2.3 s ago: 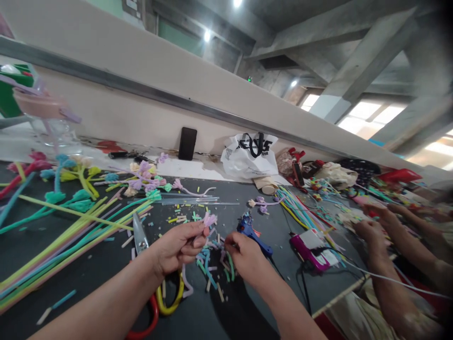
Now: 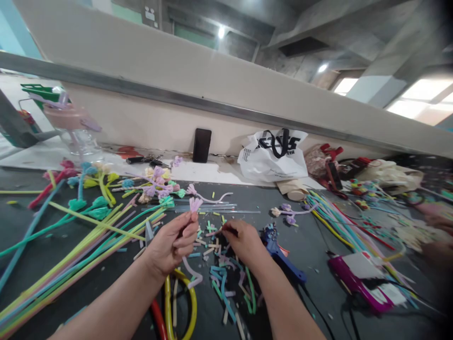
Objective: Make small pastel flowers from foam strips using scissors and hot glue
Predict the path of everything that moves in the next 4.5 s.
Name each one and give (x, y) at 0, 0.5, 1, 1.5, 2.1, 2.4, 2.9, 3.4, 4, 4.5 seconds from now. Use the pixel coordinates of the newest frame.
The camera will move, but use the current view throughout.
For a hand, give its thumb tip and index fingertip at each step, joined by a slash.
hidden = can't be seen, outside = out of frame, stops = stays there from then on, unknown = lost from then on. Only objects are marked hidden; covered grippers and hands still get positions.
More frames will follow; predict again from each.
lilac flower with long stem: (195, 207) (196, 207) (197, 209) (197, 208) (198, 210) (198, 210) (199, 212) (202, 214) (217, 227) (220, 233)
left hand: (191, 215)/(193, 220) (193, 215)/(195, 221) (194, 217)/(195, 222) (193, 217)/(196, 224) (194, 219)/(197, 225) (194, 220)/(197, 226) (194, 220)/(198, 227) (199, 222)/(201, 230) (216, 232)/(215, 244) (222, 238)/(219, 251)
right hand: (226, 232)/(222, 232) (229, 233)/(223, 233) (229, 230)/(226, 232) (237, 242)/(236, 244) (230, 253)/(227, 252) (230, 247)/(228, 249) (235, 240)/(233, 236) (230, 241)/(222, 237) (234, 231)/(230, 233) (232, 234)/(225, 238)

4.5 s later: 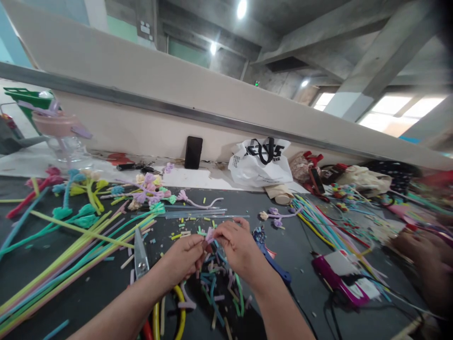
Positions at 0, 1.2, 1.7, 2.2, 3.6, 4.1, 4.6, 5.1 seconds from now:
lilac flower with long stem: (210, 236) (197, 224) (201, 226) (203, 226) (205, 228) (204, 228) stops
blue hot glue gun: (269, 257) (259, 248) (236, 260) (236, 261) (232, 266) (233, 264) (244, 264) (265, 254)
left hand: (211, 240)/(209, 254) (196, 230)/(199, 239) (202, 231)/(203, 242) (202, 232)/(203, 243) (203, 232)/(199, 247) (203, 232)/(202, 246) (204, 232)/(203, 244) (200, 233)/(202, 243)
right hand: (221, 236)/(214, 241) (275, 271)/(268, 247) (236, 271)/(232, 259) (221, 268)/(226, 266) (221, 272)/(229, 276) (222, 270)/(229, 273) (232, 271)/(237, 269) (272, 266)/(269, 250)

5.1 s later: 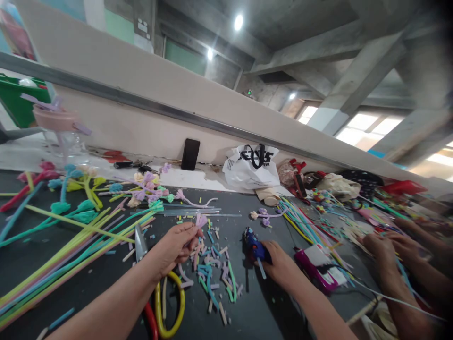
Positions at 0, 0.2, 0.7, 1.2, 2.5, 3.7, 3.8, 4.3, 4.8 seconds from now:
lilac flower with long stem: (200, 222) (201, 222) (200, 222) (200, 222) (204, 224) (207, 229) (208, 229) (209, 236) (212, 237)
short lilac strip piece: hidden hidden hidden hidden (217, 218) (210, 225) (210, 225) hidden hidden
left hand: (200, 228)/(201, 237) (199, 227)/(200, 237) (200, 227)/(200, 236) (200, 227)/(201, 236) (204, 228)/(204, 238) (209, 234)/(201, 249) (209, 235)/(201, 250) (208, 240)/(202, 253) (207, 239)/(199, 253)
right hand: (261, 259)/(258, 245) (264, 258)/(259, 241) (222, 267)/(217, 264) (231, 264)/(226, 267) (217, 223)/(217, 219) (212, 228)/(210, 229) (213, 228)/(211, 229) (215, 232)/(211, 233) (218, 229)/(214, 229)

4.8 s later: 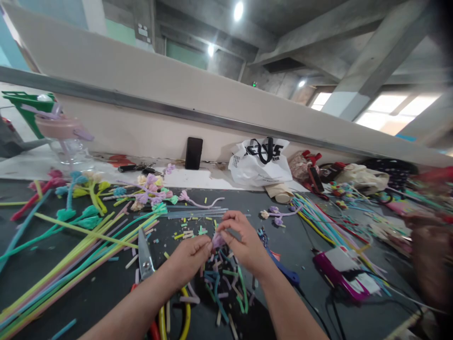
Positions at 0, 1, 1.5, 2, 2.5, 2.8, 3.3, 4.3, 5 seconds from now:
lilac flower with long stem: (217, 242) (217, 246) (216, 247) (217, 243) (218, 244) (219, 246) (219, 249) stops
left hand: (212, 244)/(204, 260) (214, 245)/(205, 264) (214, 243)/(208, 263) (213, 243)/(207, 258) (216, 245)/(208, 261) (215, 246)/(210, 262) (215, 248)/(211, 266) (216, 242)/(216, 265) (218, 249)/(219, 265)
right hand: (223, 232)/(218, 232) (221, 243)/(218, 241) (222, 243)/(217, 242) (222, 243)/(215, 234) (223, 248)/(215, 243) (223, 250)/(215, 247) (223, 254)/(216, 247) (223, 244)/(220, 246) (224, 248)/(218, 249)

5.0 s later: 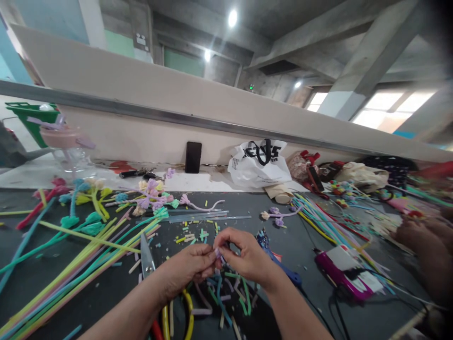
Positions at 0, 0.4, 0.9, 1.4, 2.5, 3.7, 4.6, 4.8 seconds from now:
lilac flower with long stem: (217, 253) (217, 243) (215, 240) (189, 222) (178, 213) (197, 219) (198, 232) (198, 233)
left hand: (219, 251)/(220, 267) (211, 246)/(213, 260) (210, 243)/(212, 255) (190, 230)/(190, 234) (180, 221)/(179, 226) (194, 229)/(193, 238) (193, 241)/(192, 251) (194, 242)/(193, 253)
right hand: (224, 250)/(219, 251) (228, 235)/(220, 226) (224, 236)/(217, 234) (241, 225)/(234, 214) outside (254, 288)/(246, 288) (236, 260)/(232, 260) (230, 291)/(227, 292)

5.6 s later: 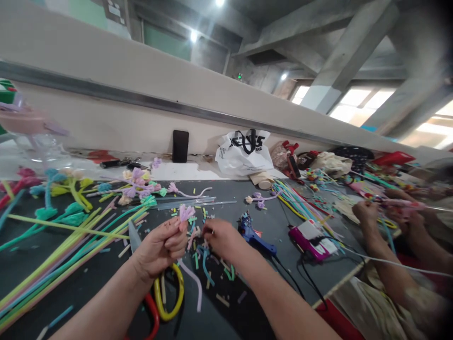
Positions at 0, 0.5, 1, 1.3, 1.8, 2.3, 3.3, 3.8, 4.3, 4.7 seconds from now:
lilac flower with long stem: (185, 214) (185, 215) (175, 214) (166, 219) (188, 275) (197, 275) (187, 245) (182, 233) (184, 233) (186, 230)
left hand: (182, 224)/(181, 232) (181, 225)/(181, 234) (172, 225)/(169, 233) (159, 232)/(157, 241) (177, 268)/(181, 286) (183, 282)/(188, 290) (176, 253)/(174, 269) (175, 244)/(171, 256) (175, 241)/(172, 254) (178, 240)/(174, 251)
right hand: (210, 234)/(205, 236) (231, 264)/(227, 269) (208, 220)/(204, 219) (193, 217)/(189, 216) (186, 227)/(181, 225) (189, 217)/(184, 219) (222, 227)/(217, 229) (215, 240)/(210, 242) (206, 242)/(204, 242) (212, 236)/(207, 232)

